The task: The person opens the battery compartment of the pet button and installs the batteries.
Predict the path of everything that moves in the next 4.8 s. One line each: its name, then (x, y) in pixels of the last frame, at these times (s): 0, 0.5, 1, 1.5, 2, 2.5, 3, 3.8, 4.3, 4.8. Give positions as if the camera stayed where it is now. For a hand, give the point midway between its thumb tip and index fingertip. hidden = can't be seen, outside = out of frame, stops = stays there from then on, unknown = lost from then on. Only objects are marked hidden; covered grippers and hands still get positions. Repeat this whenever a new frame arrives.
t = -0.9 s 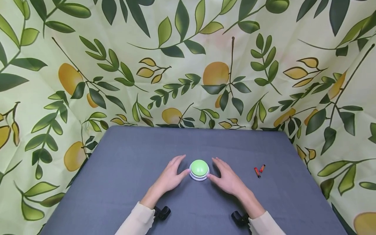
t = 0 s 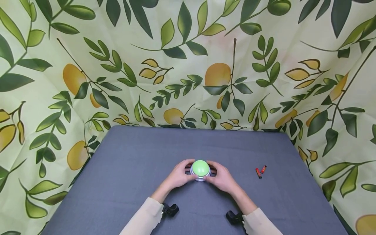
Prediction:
green and white pet button: (200, 170) (201, 170) (201, 167) (201, 164) (202, 163) (202, 161) (203, 164) (206, 168) stops
left hand: (198, 170) (199, 172) (199, 168) (197, 163) (197, 162) (197, 162) (198, 161) (203, 169) stops
right hand: (207, 171) (206, 171) (208, 168) (208, 167) (209, 167) (212, 162) stops

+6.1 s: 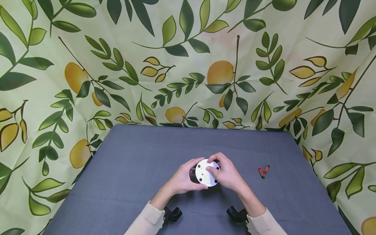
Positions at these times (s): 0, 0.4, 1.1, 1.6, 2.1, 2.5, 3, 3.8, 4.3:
white battery cover: (208, 165) (208, 164) (208, 164) (209, 163) (210, 159) (219, 155) (226, 157) (228, 164) (228, 164)
right hand: (209, 167) (211, 169) (210, 166) (211, 165) (215, 160) (223, 154) (230, 155) (230, 162) (237, 159)

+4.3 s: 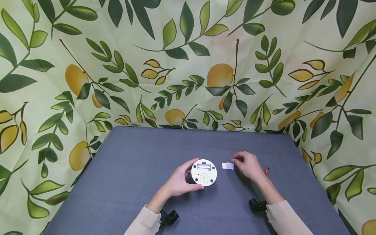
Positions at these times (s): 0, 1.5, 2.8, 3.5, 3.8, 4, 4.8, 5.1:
red and black battery: hidden (259, 173) (242, 160) (228, 152) (225, 153) (220, 156) (210, 163) (209, 164)
right hand: (236, 161) (262, 176) (246, 161) (233, 155) (228, 156) (223, 160) (213, 167) (212, 168)

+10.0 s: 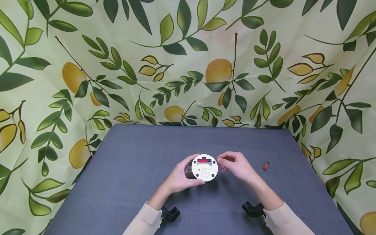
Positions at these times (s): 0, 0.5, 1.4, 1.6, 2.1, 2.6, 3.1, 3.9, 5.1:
red and black battery: (266, 166) (266, 166) hidden hidden hidden hidden (264, 163) (250, 162) (237, 160)
right hand: (219, 162) (232, 161) (260, 163) (266, 162) (270, 164) (270, 165) (268, 166) (254, 165) (238, 163)

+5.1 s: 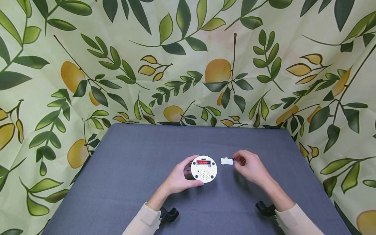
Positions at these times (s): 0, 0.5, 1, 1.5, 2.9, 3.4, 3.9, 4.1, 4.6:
red and black battery: (236, 159) (227, 157) (220, 157) (212, 159) (203, 166) (203, 167) (204, 166) (204, 166) (207, 165)
right hand: (237, 163) (229, 160) (221, 161) (212, 163) (202, 169) stops

